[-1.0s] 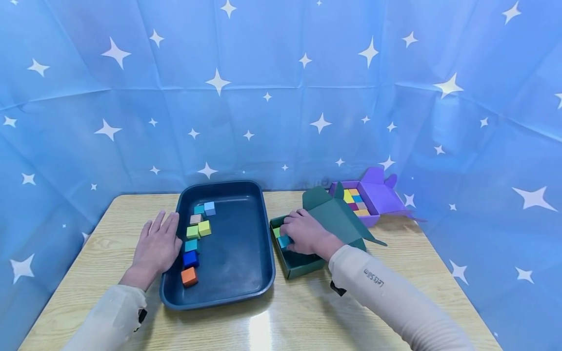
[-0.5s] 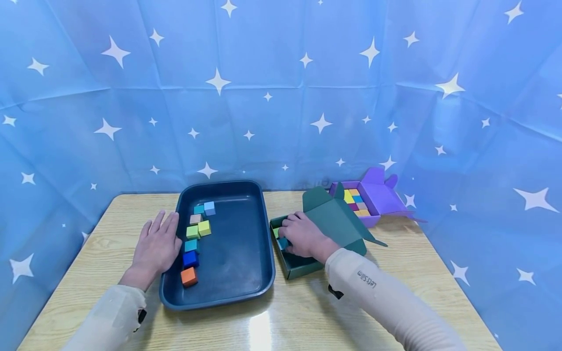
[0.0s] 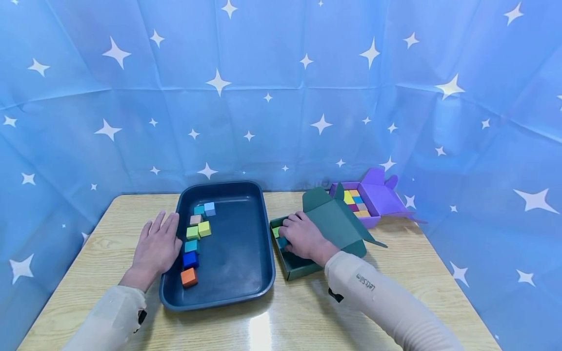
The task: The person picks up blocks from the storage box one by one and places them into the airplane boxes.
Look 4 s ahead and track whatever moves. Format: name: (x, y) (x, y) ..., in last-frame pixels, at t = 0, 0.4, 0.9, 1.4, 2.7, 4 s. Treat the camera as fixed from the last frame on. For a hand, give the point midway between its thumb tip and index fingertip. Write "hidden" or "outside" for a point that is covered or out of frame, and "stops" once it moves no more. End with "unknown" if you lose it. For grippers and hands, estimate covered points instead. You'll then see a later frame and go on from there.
orange block: (189, 278) (189, 278) (189, 278) (189, 278) (192, 273) (288, 223)
right hand: (290, 245) (291, 242) (263, 233) (209, 266) (201, 275) (294, 226)

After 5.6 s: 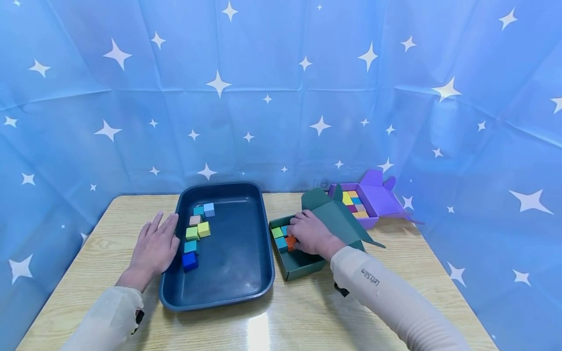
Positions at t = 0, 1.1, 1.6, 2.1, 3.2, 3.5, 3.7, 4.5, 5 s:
dark blue block: (190, 261) (190, 261) (190, 261) (190, 261) (189, 261) (190, 260) (195, 255) (248, 228) (287, 223)
right hand: (299, 243) (271, 229) (222, 242) (196, 256) (194, 262) (197, 261) (201, 256) (254, 226) (294, 223)

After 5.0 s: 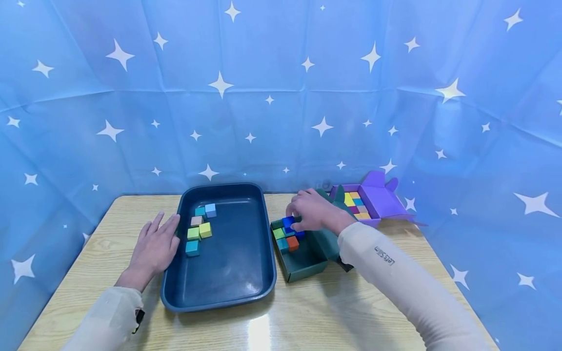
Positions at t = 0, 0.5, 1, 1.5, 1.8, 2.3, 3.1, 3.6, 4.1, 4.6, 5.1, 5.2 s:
dark blue block: (289, 224) (302, 234) (302, 239) stops
teal block: (192, 249) (192, 249) (192, 249) (192, 249) (192, 249) (192, 249) (192, 249) (192, 249) (190, 249) (189, 250) (199, 243) (203, 241)
right hand: (295, 224) (307, 234) (309, 240) (310, 242) (310, 241) (306, 235) (226, 239) (200, 245) (196, 248) (196, 251) (204, 242) (208, 240)

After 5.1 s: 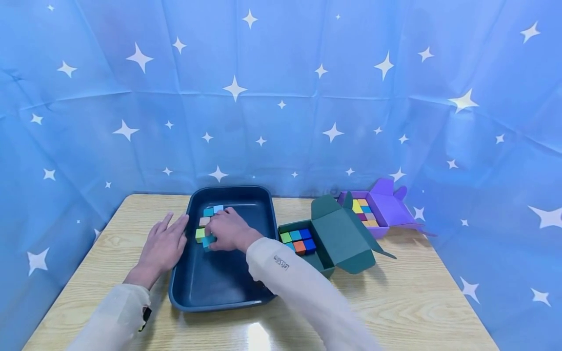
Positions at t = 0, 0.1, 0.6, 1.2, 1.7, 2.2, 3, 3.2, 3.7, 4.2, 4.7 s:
teal block: (208, 243) (212, 241) (256, 225) (302, 227) (296, 253) (294, 258) stops
right hand: (213, 243) (217, 241) (261, 226) (307, 229) (303, 254) (300, 261) (300, 261) (301, 261) (293, 240) (253, 235) (232, 236)

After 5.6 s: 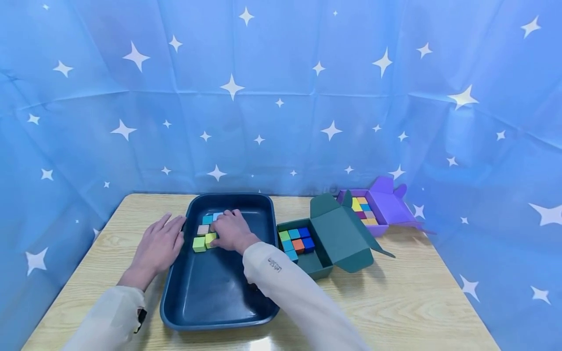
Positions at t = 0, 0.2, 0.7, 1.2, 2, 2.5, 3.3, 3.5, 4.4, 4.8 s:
yellow block: (211, 240) (211, 240) (211, 239) (229, 234) (279, 228) (305, 240) (304, 255) stops
right hand: (217, 239) (216, 240) (219, 240) (235, 236) (284, 230) (309, 242) (309, 256) (309, 257) (306, 251) (271, 238)

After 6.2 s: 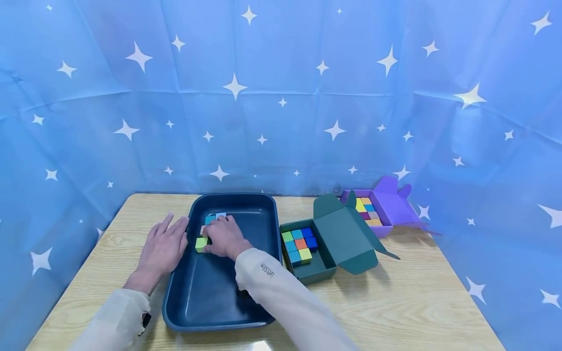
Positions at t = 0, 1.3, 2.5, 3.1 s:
light green block: (202, 245) (245, 236) (313, 244) (315, 252)
right hand: (208, 244) (253, 236) (320, 244) (322, 251)

